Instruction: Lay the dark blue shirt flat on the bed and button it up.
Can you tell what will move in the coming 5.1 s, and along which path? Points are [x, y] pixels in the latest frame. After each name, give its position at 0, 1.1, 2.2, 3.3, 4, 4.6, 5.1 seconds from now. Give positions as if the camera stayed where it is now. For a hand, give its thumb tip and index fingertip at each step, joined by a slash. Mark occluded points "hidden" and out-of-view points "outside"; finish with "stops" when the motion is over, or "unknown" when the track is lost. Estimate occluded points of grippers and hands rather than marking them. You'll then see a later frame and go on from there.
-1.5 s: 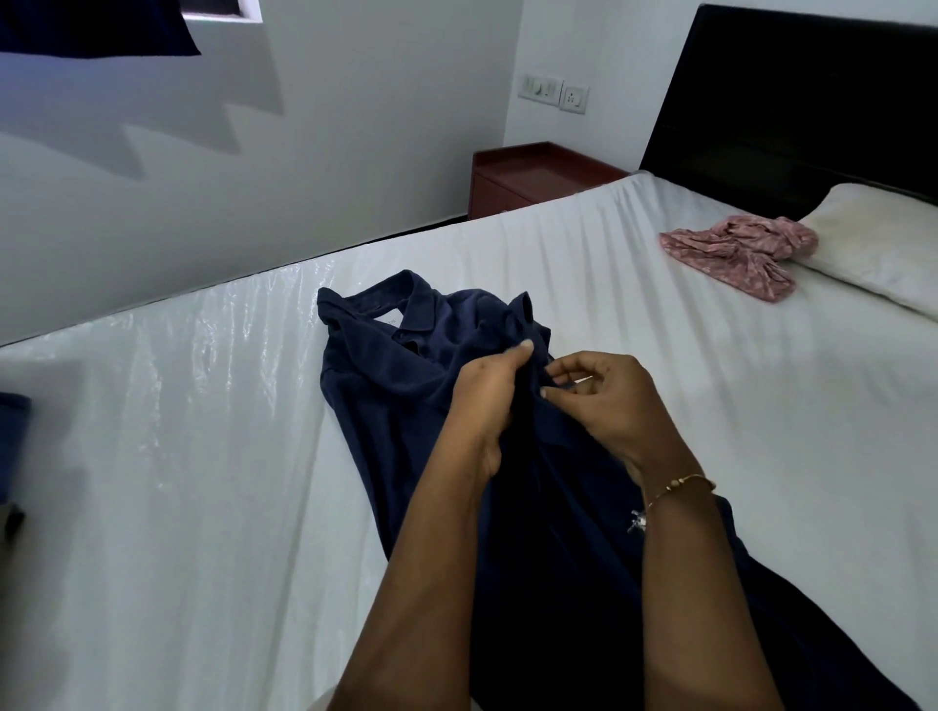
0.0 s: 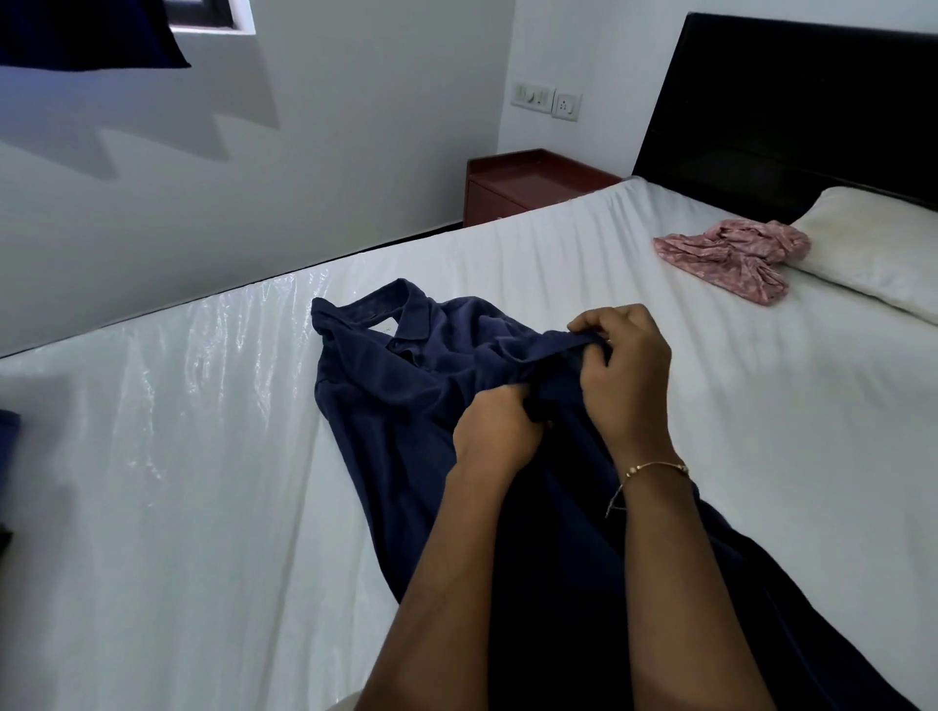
left hand: [544, 406]/[536, 401] [509, 336]/[530, 341] [546, 358]/[544, 347] [541, 353]/[539, 346] [547, 355]/[545, 346] [528, 361]/[500, 342] [506, 335]/[509, 313]
right hand: [606, 347]/[576, 326] [567, 352]/[562, 355] [559, 339]/[560, 333] [560, 345]/[547, 352] [556, 358]/[555, 360] [551, 351]/[544, 356] [525, 399]/[528, 365]

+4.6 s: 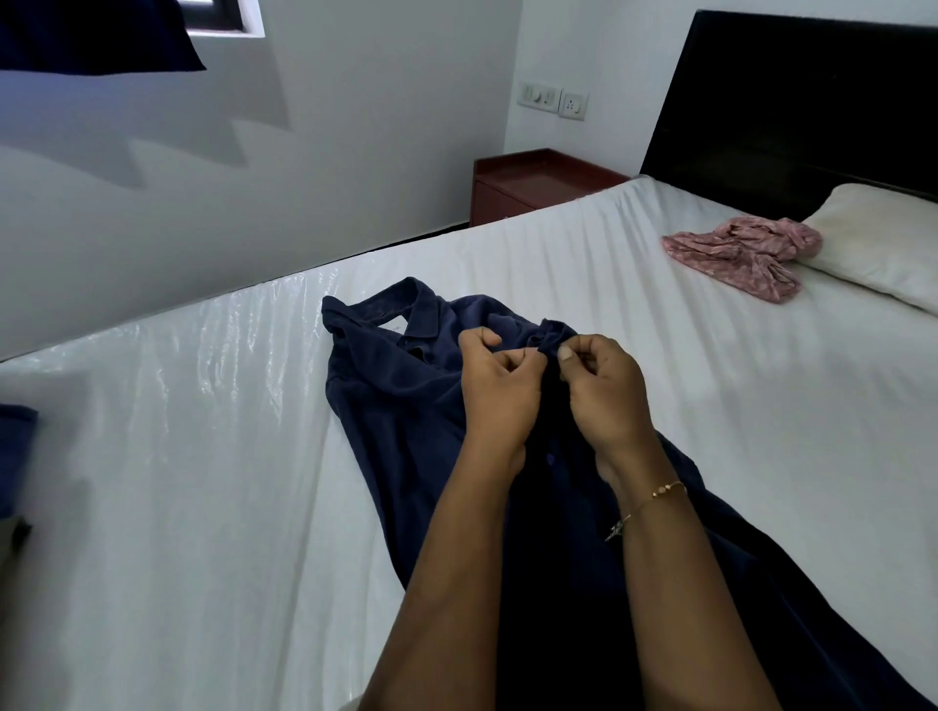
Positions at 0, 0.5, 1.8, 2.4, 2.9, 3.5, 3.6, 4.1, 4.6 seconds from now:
left hand: [537, 358]/[510, 338] [516, 331]/[518, 309] [523, 329]/[499, 297] [535, 323]/[500, 291] [557, 364]/[554, 324] [577, 368]/[560, 311] [576, 362]/[561, 313] [562, 345]/[565, 342] [568, 348]/[569, 345]
right hand: [560, 347]/[554, 353] [534, 395]/[538, 361] [563, 368]/[552, 348] [569, 345]/[555, 356] [632, 318]/[632, 329] [597, 340]/[602, 338] [586, 342]/[590, 337] [585, 338]/[574, 341] [579, 340]/[580, 330]

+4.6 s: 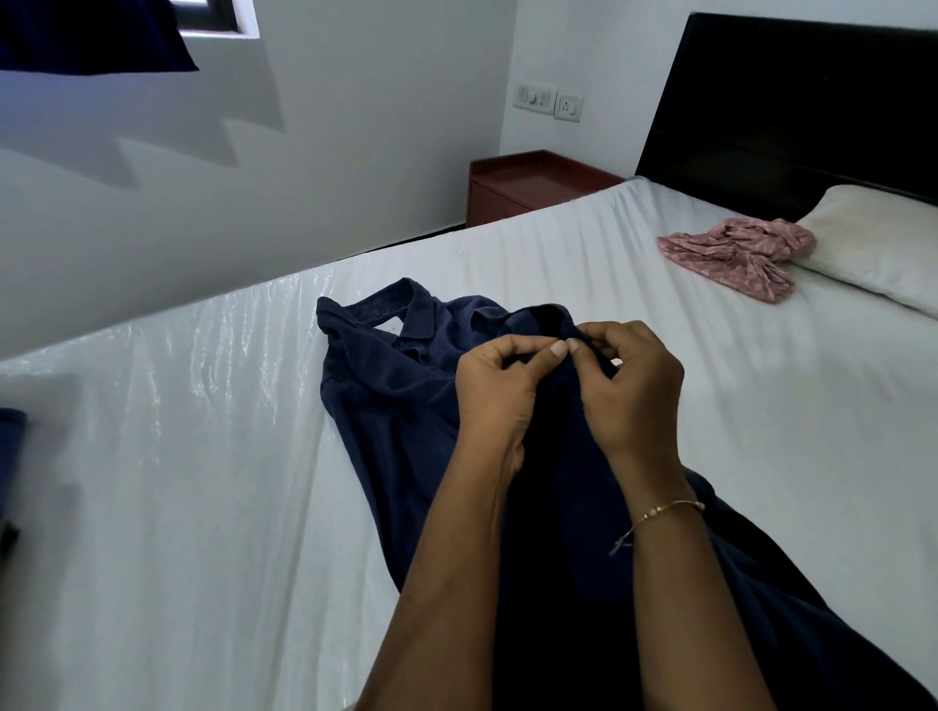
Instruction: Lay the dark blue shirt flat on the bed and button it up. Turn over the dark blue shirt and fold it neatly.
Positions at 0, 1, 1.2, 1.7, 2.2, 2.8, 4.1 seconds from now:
dark blue shirt: [560, 510] [561, 515] [562, 516] [558, 520] [558, 522] [500, 502] outside
left hand: [565, 347]/[566, 345] [548, 342]/[553, 355] [548, 342]/[550, 353] [552, 353]/[558, 360] [539, 349]/[536, 360] [388, 317]/[385, 317] outside
right hand: [577, 340]/[577, 329] [566, 353]/[553, 348] [566, 359]/[555, 351] [555, 362]/[560, 361] [556, 368]/[561, 369] [507, 302]/[497, 305] outside

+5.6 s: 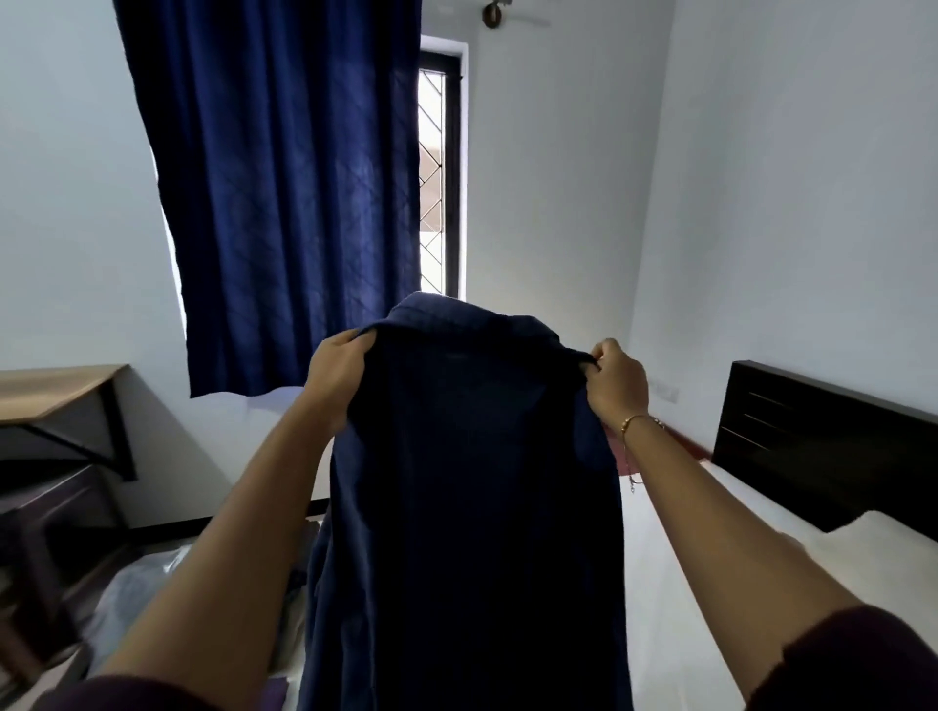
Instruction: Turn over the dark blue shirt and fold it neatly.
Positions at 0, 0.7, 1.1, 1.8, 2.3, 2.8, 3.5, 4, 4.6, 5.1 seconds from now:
dark blue shirt: [476, 542] [454, 567] [489, 550] [511, 525] [516, 512] [552, 513] [580, 535] [551, 562] outside outside
left hand: [373, 331]/[393, 331] [362, 435]/[360, 450] [350, 348]/[365, 366] [388, 380]/[384, 391] [432, 380]/[410, 381] [447, 353]/[449, 368] [445, 343]/[455, 356] [389, 342]/[406, 352] [331, 405]/[332, 448] [439, 521]/[445, 547]
right hand: [591, 362]/[591, 361] [590, 313]/[597, 322] [602, 325]/[598, 323] [608, 310]/[601, 309] [630, 311]/[622, 311] [656, 324]/[647, 323] [678, 352]/[682, 363] [666, 408]/[664, 409] [778, 398]/[757, 394] [787, 501]/[769, 495]

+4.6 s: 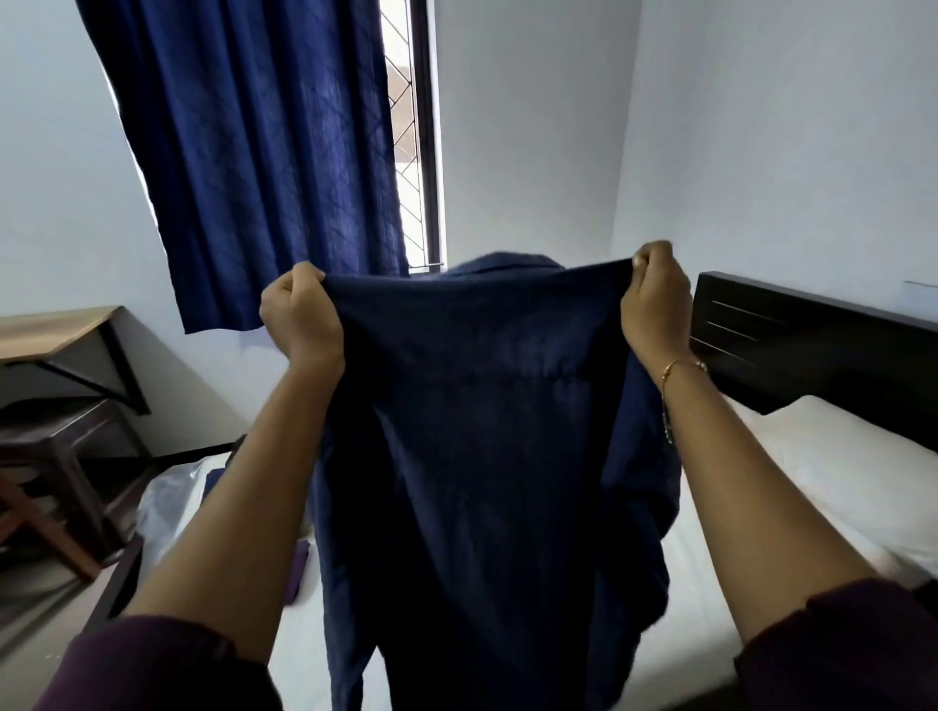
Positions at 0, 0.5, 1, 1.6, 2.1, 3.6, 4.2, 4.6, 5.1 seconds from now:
dark blue shirt: [491, 506] [504, 559] [500, 464] [488, 465] [477, 487] [489, 503] [510, 508] [520, 500] [520, 500]
left hand: [313, 273]/[316, 297] [406, 367]/[410, 382] [427, 355]/[431, 362] [426, 400]/[426, 404] [425, 420]/[422, 425] [555, 498]/[537, 492] [580, 505]/[573, 493] [613, 504]/[601, 507] [607, 504]/[601, 502]
right hand: [653, 256]/[643, 256] [669, 341]/[661, 341] [583, 363]/[578, 367] [528, 403]/[529, 410] [513, 423]/[516, 430] [589, 487]/[590, 493] [608, 502]/[607, 504] [636, 470]/[634, 454] [649, 493]/[644, 486]

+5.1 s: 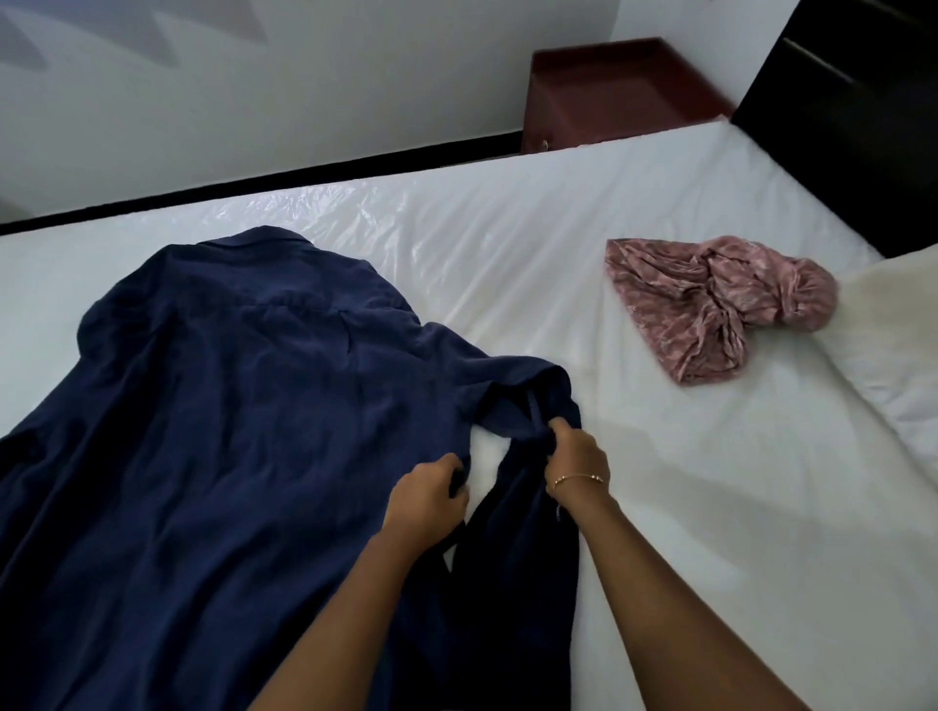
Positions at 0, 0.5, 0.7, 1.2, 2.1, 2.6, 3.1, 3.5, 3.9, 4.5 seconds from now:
dark blue shirt: [249, 476] [231, 512] [210, 545] [217, 618] [145, 667] [179, 642] [187, 632] [131, 674] [210, 613] outside
left hand: [464, 477]/[456, 464] [415, 509]/[416, 510] [350, 565]/[351, 567] outside outside outside outside outside outside outside
right hand: [568, 444]/[567, 418] [449, 506]/[469, 528] [418, 594]/[455, 576] outside outside outside outside outside outside outside

